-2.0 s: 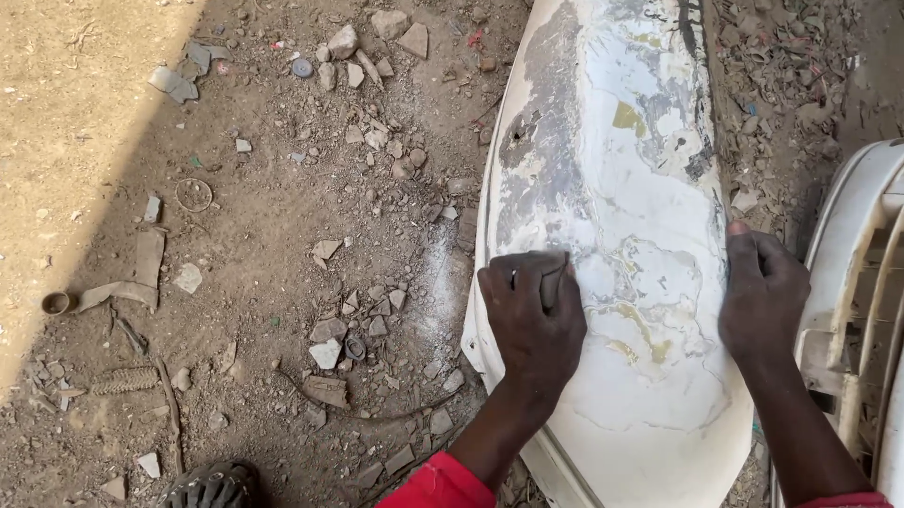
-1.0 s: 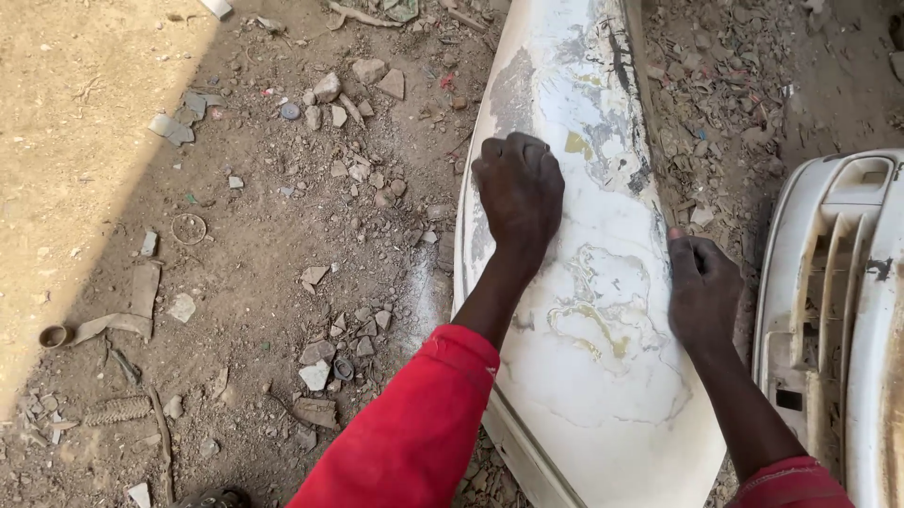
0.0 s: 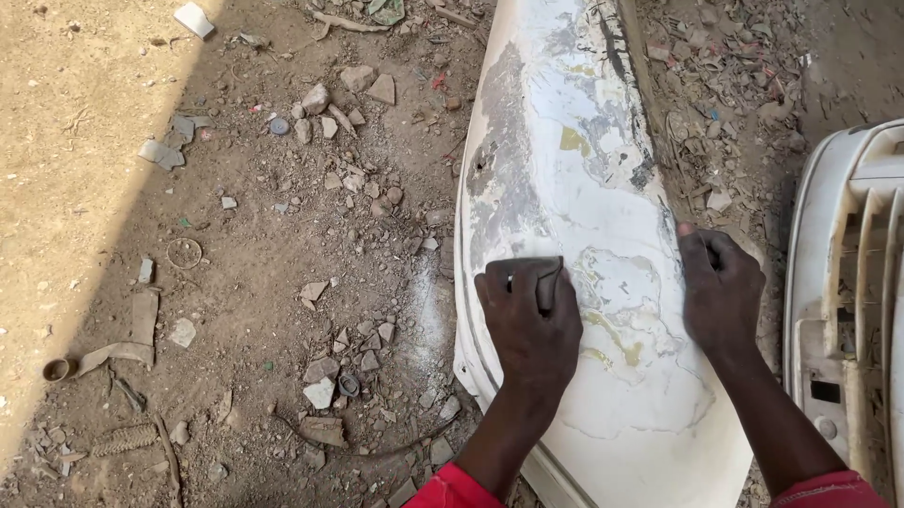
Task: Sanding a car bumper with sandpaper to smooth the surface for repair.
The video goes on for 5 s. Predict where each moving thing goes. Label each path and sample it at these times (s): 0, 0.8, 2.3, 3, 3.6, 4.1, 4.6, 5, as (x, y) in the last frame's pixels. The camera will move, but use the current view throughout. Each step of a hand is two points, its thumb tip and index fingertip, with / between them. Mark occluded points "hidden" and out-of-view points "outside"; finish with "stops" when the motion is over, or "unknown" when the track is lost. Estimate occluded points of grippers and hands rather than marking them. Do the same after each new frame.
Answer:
reddish-brown sandpaper block: (537, 282) (483, 188) (453, 290) (483, 290) (527, 288) (518, 204) (533, 134) (518, 250)
left hand: (556, 270)/(557, 268) (499, 175)/(495, 172) (453, 263)/(453, 258) (499, 275)/(495, 272) (545, 279)/(545, 269) (528, 201)/(530, 190) (543, 136)/(547, 136) (523, 206)/(517, 197)
right hand: (688, 228)/(679, 249) (676, 234)/(670, 253) (683, 235)/(678, 268) (678, 237)/(673, 256) stops

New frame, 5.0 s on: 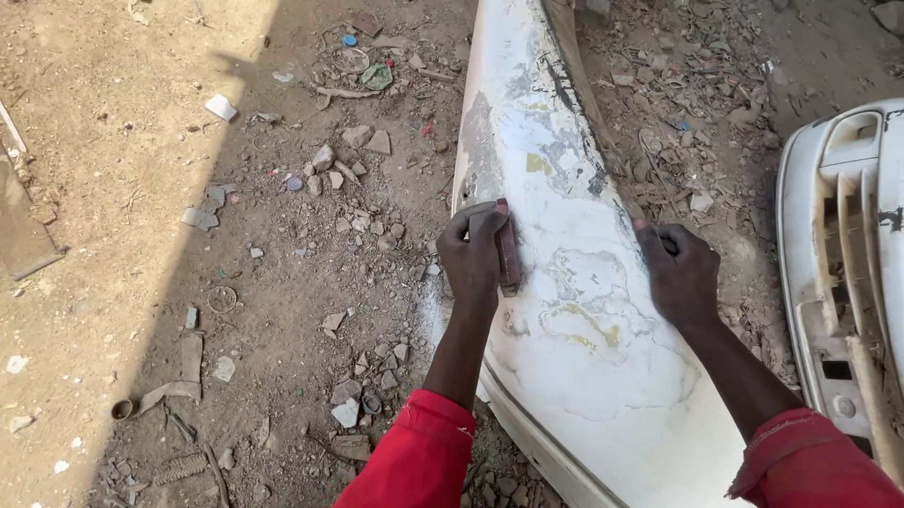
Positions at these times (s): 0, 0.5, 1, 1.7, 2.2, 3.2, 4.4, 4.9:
reddish-brown sandpaper block: (504, 248) (514, 275) (607, 241) (702, 221) (628, 197) (594, 230) (574, 205) (602, 208)
left hand: (502, 211)/(498, 205) (515, 239)/(514, 235) (671, 153)/(629, 183) (678, 466)/(637, 430) (584, 304)/(574, 279) unknown
right hand: (639, 222)/(643, 240) (652, 228)/(683, 222) (594, 208)/(565, 229) (699, 220)/(676, 185) (632, 211)/(635, 167) (583, 249)/(600, 206) (560, 227)/(576, 184) (590, 230)/(613, 186)

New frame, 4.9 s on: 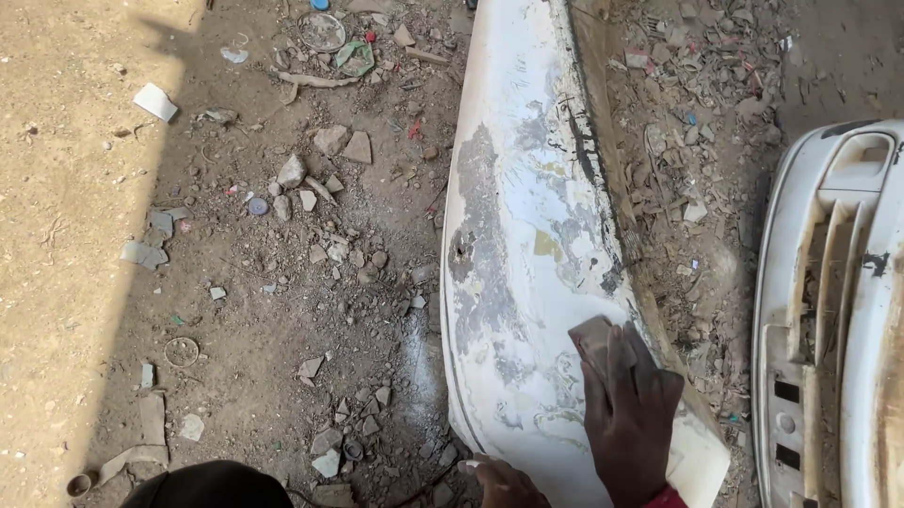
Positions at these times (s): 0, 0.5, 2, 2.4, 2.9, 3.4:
reddish-brown sandpaper block: (599, 349) (603, 359) (656, 345) (628, 337) (611, 332) (622, 232)
right hand: (583, 367)/(614, 331) (587, 375)/(618, 342) (637, 356)/(685, 320) (612, 347)/(671, 312) (597, 359)/(645, 311) (607, 254)/(632, 213)

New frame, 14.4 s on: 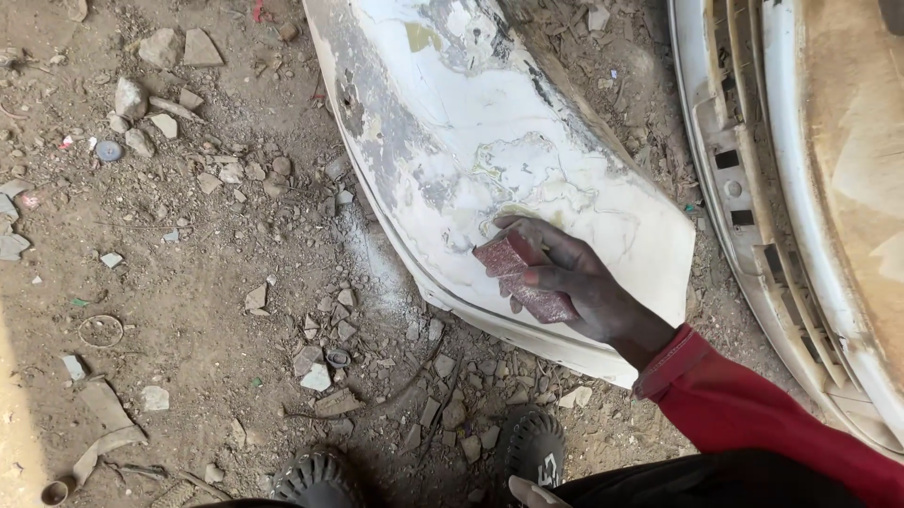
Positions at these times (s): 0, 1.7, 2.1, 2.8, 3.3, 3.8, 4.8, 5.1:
reddish-brown sandpaper block: (523, 275) (467, 141) (462, 181) (428, 206) (452, 206) (457, 216) (362, 78) (356, 197)
right hand: (522, 276)/(501, 222) (456, 140)/(420, 92) (469, 187)/(432, 103) (460, 213)/(434, 149) (465, 175)/(429, 156) (457, 188)/(425, 194) outside outside

